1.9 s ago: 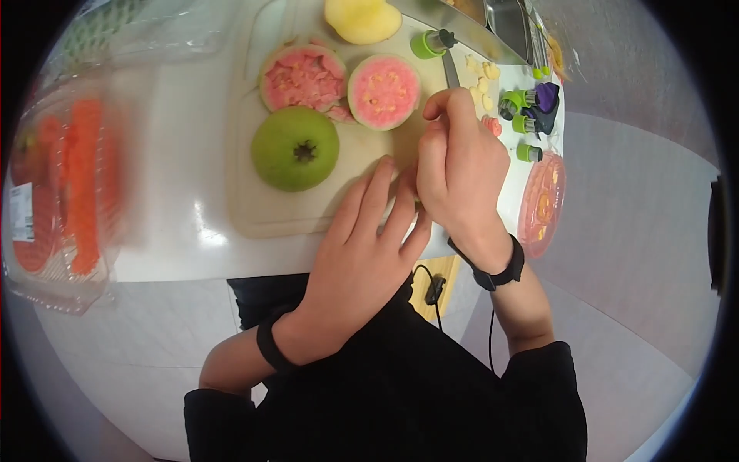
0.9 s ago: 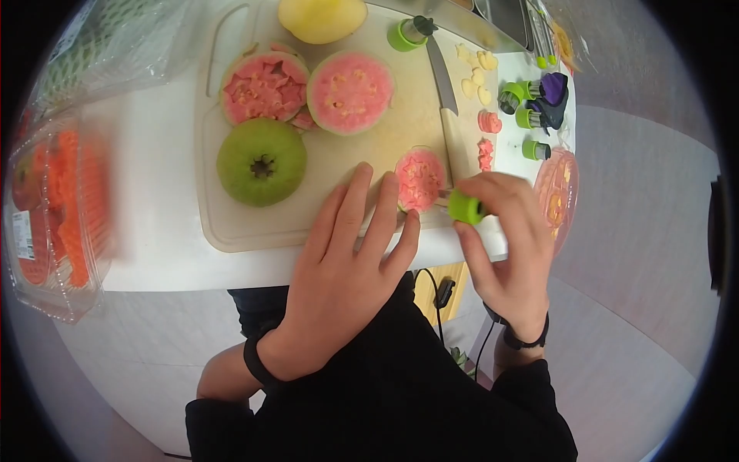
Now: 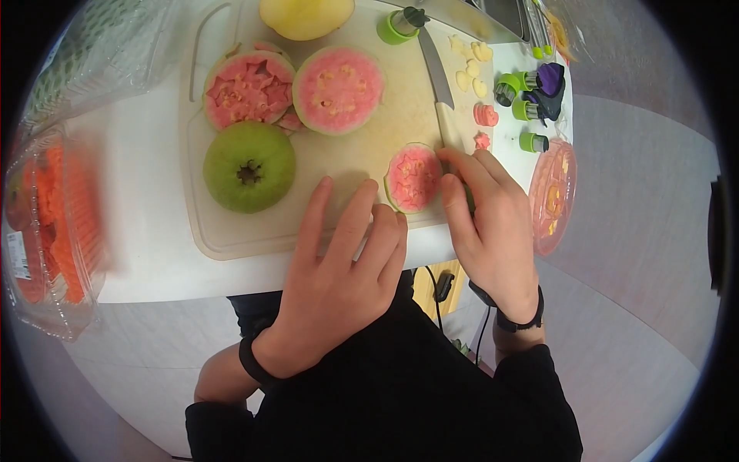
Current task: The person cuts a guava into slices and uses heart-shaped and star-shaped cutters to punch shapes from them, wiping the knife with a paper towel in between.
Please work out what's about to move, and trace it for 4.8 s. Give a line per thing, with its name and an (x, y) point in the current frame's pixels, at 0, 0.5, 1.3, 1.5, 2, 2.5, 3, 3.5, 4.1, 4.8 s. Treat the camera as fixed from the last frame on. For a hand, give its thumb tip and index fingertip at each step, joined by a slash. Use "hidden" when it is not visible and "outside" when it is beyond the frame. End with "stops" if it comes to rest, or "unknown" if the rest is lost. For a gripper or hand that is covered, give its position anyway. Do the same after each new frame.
green star-shaped cutter: (465, 192) (454, 180) (440, 182) (440, 180) (440, 179) (430, 176) hidden hidden (443, 179) (484, 184)
left hand: (381, 237)/(387, 220) (376, 238)/(382, 222) (377, 238)/(381, 221) (377, 238)/(381, 221) (375, 234)/(378, 223) (376, 234)/(377, 223) (375, 231)/(374, 221) (382, 244)/(393, 215) (380, 244)/(402, 210) (376, 250)/(403, 211)
right hand: (449, 179)/(447, 158) (460, 200)/(455, 155) (446, 199)/(442, 152) (445, 200)/(442, 149) (482, 156)/(475, 131) (441, 92)/(427, 99) (411, 84)/(407, 100) (417, 84)/(412, 102) (444, 202)/(448, 163) (473, 175)/(468, 165)

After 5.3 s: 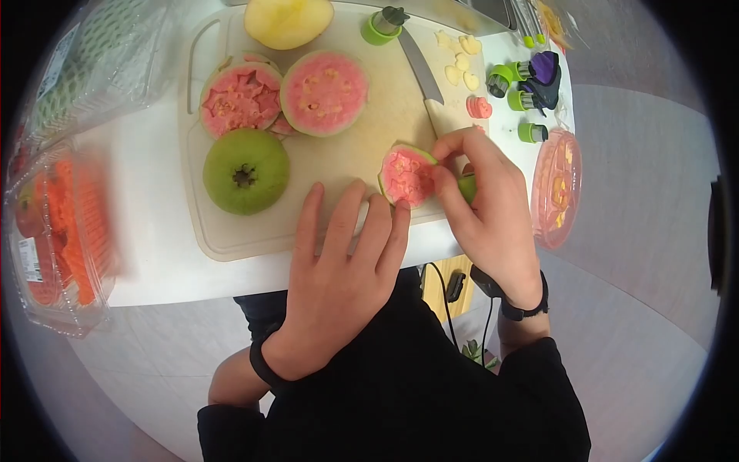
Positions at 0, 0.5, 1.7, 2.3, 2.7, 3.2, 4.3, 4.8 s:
green star-shaped cutter: (466, 185) (502, 194) (499, 193) (494, 196) (489, 196) (496, 205) (509, 193) (516, 198)
thin round guava slice: (408, 176) (415, 186) (417, 207) (413, 214) (412, 219) (397, 193) (395, 190) (401, 198)
pink guava star: hidden hidden hidden hidden hidden (426, 185) (471, 173) (482, 180)
left hand: (376, 248)/(398, 206) (418, 239)/(381, 133) (442, 229)/(405, 154) (446, 236)/(405, 159) (444, 249)/(407, 161) (428, 233)/(382, 148) (410, 221)/(377, 150) (406, 231)/(383, 160)
right hand: (442, 169)/(439, 154) (458, 185)/(456, 162) (469, 201)/(471, 179) (467, 206)/(463, 188) (460, 202)/(456, 184) (446, 192)/(445, 167) (478, 178)/(471, 164) (490, 186)/(487, 176)

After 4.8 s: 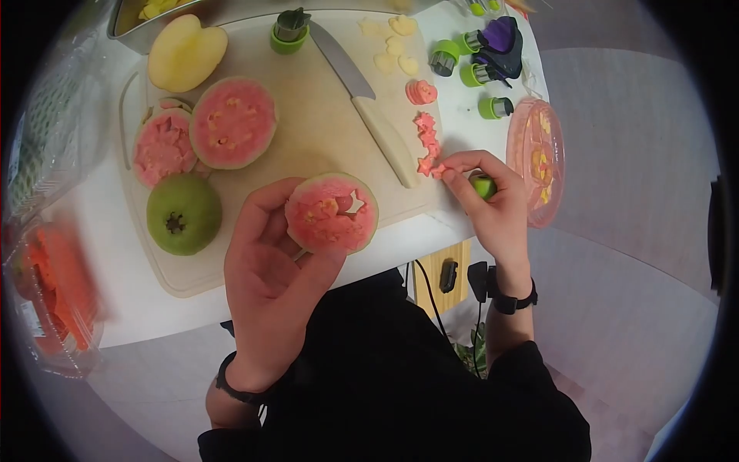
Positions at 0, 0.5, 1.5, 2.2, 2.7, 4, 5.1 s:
green star-shaped cutter: (482, 185) (475, 183) (432, 229) (442, 222) (442, 258) (442, 229) hidden
thin round guava slice: (331, 214) (342, 216) (339, 224) (350, 215) (335, 215) (331, 222) (342, 220)
pink guava star: hidden hidden hidden (373, 246) (364, 235) (386, 221) (428, 188)
pink guava star: hidden hidden (317, 223) (328, 209) (315, 208) (327, 205) (335, 206)
left hand: (335, 250)/(302, 179) (348, 254)/(314, 179) (366, 266)/(332, 194) (365, 270)/(325, 192) (358, 263)/(314, 188) (346, 261)/(317, 200) (353, 257)/(326, 204)
right hand: (448, 176)/(444, 165) (441, 171)/(442, 160) (380, 239)/(388, 186) (393, 228)/(406, 185) (380, 250)/(386, 215) (391, 221)/(382, 210) (435, 204)/(441, 193)

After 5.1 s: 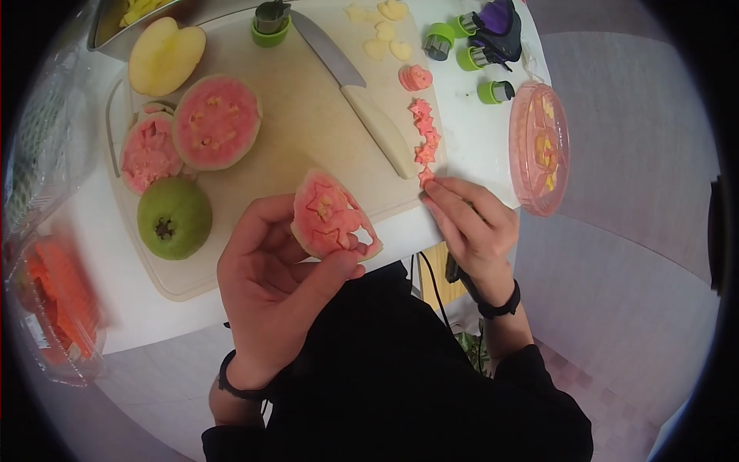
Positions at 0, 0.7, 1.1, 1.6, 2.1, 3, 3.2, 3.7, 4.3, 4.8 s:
green star-shaped cutter: hidden (452, 232) (443, 225) (451, 221) (428, 262) (493, 194) (487, 183) (503, 191) (431, 222) (433, 218)
thin round guava slice: (333, 217) (372, 220) (365, 220) (353, 234) (336, 226) (322, 216) (329, 216) (352, 216) (351, 252) (347, 256)
pink guava star: (329, 239) (361, 249) (358, 250) (354, 247) (352, 246) (451, 189) (444, 176) (437, 161) hidden hidden
pink guava star: (324, 202) (356, 209) (358, 211) (346, 221) (331, 218) (316, 203) (323, 203) (349, 206) (351, 244) (352, 247)
left hand: (345, 256)/(316, 201) (353, 267)/(340, 210) (350, 271)/(326, 212) (342, 264)/(315, 210) (336, 267)/(309, 225) (290, 225)/(295, 203) (296, 225)/(302, 202) (302, 229)/(315, 210) (356, 268)/(346, 231) (353, 273)/(347, 243)
right hand: (435, 195)/(441, 183) (407, 234)/(399, 167) (400, 227)/(389, 164) (396, 219)/(404, 165) (357, 263)/(355, 228) (456, 192)/(458, 184) (447, 183)/(450, 174) (452, 181)/(457, 153) (373, 230)/(369, 221) (373, 224)/(373, 217)

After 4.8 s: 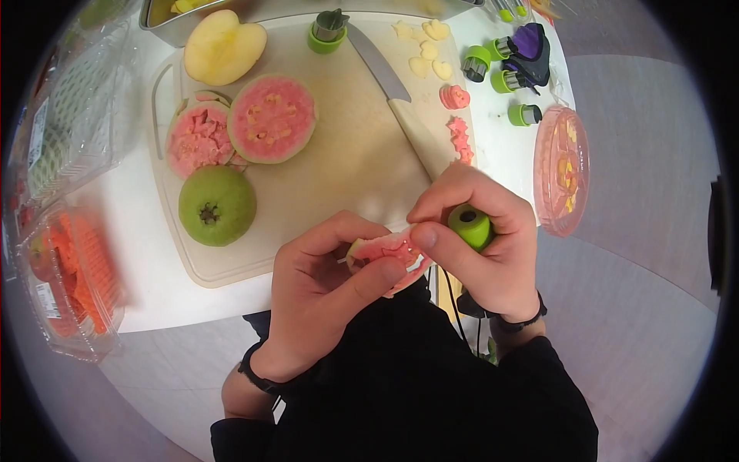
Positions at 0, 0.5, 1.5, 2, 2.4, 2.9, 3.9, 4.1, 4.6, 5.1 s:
green star-shaped cutter: (470, 226) (468, 250) (511, 179) (497, 215) (504, 211) (524, 200) (515, 218) (523, 212) (566, 230) (684, 310)
thin round guava slice: (390, 255) (386, 231) (376, 219) (393, 234) (404, 204) (416, 166) (402, 191) (404, 190) (403, 207) outside
pink guava star: (396, 247) (399, 232) (467, 158) hidden hidden hidden hidden hidden hidden hidden
left hand: (394, 271)/(391, 243) (378, 248)/(390, 218) (344, 222)/(368, 203) (328, 228)/(377, 212) (291, 227)/(350, 186) (314, 231)/(336, 172) (344, 240)/(298, 186) (342, 239)/(294, 182) (308, 273)/(224, 204) unknown
right hand: (416, 228)/(418, 221) (407, 243)/(408, 217) (474, 168)/(474, 162) (447, 208)/(435, 183) (446, 201)/(444, 170) (468, 168)/(467, 129) (458, 199)/(484, 160) (463, 197)/(487, 151) (486, 206)/(492, 147) unknown

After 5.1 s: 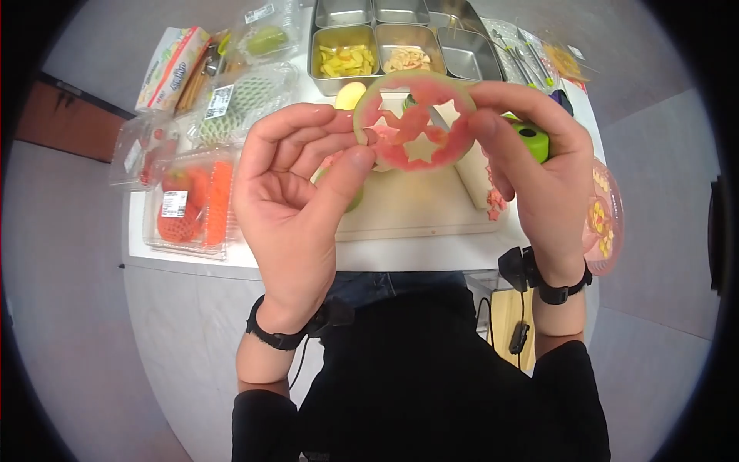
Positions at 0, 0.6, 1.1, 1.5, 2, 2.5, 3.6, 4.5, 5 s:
green star-shaped cutter: (528, 142) (510, 111) (447, 176) (418, 159) (375, 136) (432, 133) (439, 112) (425, 118) (425, 118)
thin round guava slice: (415, 120) (409, 106) (390, 182) (356, 158) (335, 135) (342, 127) stops
left hand: (365, 158)/(325, 107) (369, 141)/(342, 99) (364, 203)/(352, 173) (326, 175)/(308, 145) (319, 143)/(319, 127) (340, 150)/(336, 120) (336, 182)/(324, 153) (344, 161)/(325, 137) (342, 154)/(322, 135)
right hand: (469, 115)/(460, 91) (457, 96)/(446, 80) (413, 178)/(411, 173) (384, 162)/(394, 152) (354, 134)/(357, 124) (442, 119)/(416, 102) (433, 126)/(443, 105) (384, 168)/(378, 111) (391, 164)/(393, 110)

